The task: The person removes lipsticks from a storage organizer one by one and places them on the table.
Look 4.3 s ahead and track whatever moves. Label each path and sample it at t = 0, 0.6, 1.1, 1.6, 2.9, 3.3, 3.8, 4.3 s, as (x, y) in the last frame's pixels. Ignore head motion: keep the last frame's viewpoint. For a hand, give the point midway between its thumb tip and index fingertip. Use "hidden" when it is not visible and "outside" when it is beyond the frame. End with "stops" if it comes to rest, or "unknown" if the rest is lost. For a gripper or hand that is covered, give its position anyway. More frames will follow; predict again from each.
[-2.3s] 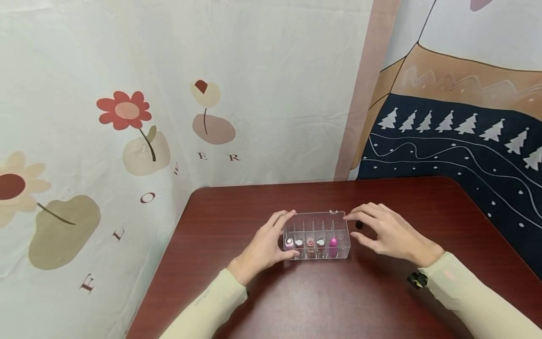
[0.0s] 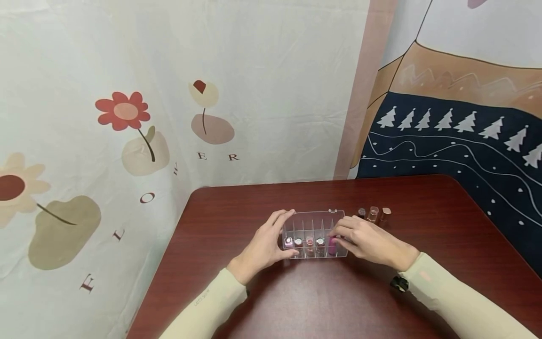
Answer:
bright pink lipstick: (333, 245) (333, 242) (335, 238) (337, 233) (352, 216) (361, 209) (374, 204) (389, 202)
right hand: (326, 241) (329, 238) (331, 235) (331, 228) (351, 210) (360, 205) (373, 199) (387, 196)

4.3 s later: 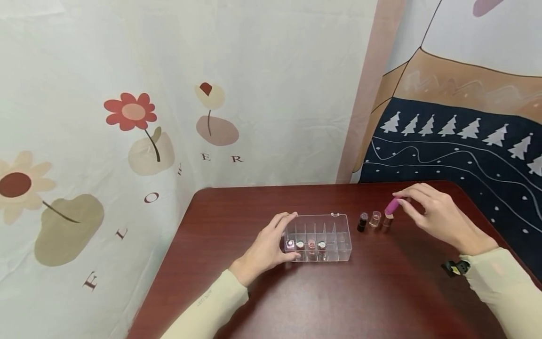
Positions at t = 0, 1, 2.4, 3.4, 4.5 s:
bright pink lipstick: (392, 206) (402, 213) (396, 223) hidden (399, 222)
right hand: (390, 201) (400, 207) (393, 218) (358, 220) (317, 242)

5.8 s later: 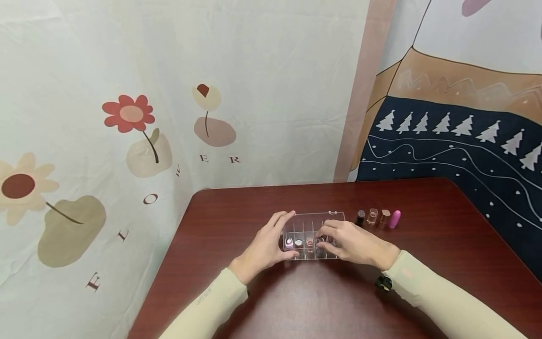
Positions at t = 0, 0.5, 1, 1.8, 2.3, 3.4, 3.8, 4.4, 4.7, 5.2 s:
clear lipstick with silver-white top: (321, 245) (324, 240) (326, 236) (334, 231) (345, 227) (362, 228) (363, 230) stops
right hand: (311, 244) (314, 238) (316, 236) (327, 228) (336, 224) (355, 223) (358, 225) (357, 227) stops

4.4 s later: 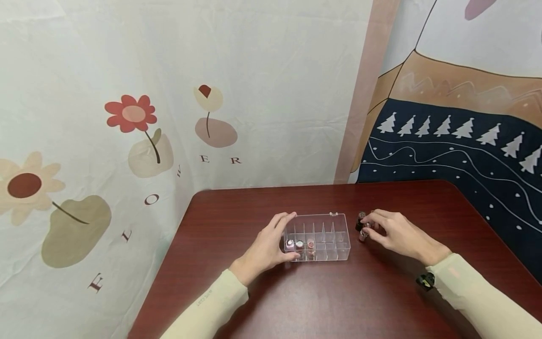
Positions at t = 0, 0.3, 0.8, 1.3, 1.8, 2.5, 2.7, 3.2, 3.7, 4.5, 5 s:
right hand: (358, 228) (357, 230) (358, 231) (357, 231) (357, 231) (354, 227) (348, 227) (327, 231) (308, 240) (300, 246) (302, 246)

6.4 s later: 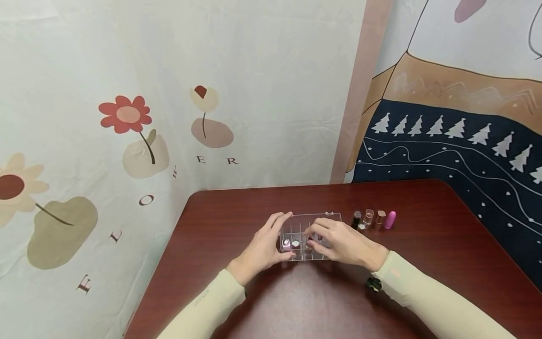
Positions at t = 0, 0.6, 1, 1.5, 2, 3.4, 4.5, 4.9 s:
clear rose-gold lipstick: (310, 243) (311, 241) (313, 240) (321, 234) (338, 227) (375, 221) (372, 231) (372, 230)
right hand: (300, 242) (301, 240) (305, 237) (316, 230) (333, 221) (368, 213) (365, 228) (365, 227)

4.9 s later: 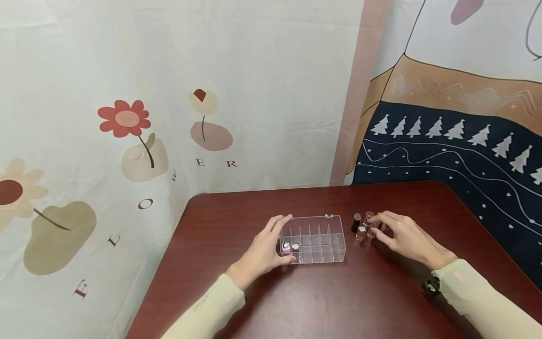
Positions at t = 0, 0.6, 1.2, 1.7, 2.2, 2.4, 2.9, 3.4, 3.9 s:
right hand: (364, 229) (364, 229) (365, 229) (366, 227) (349, 227) (338, 229) (302, 239) (281, 248) (278, 249)

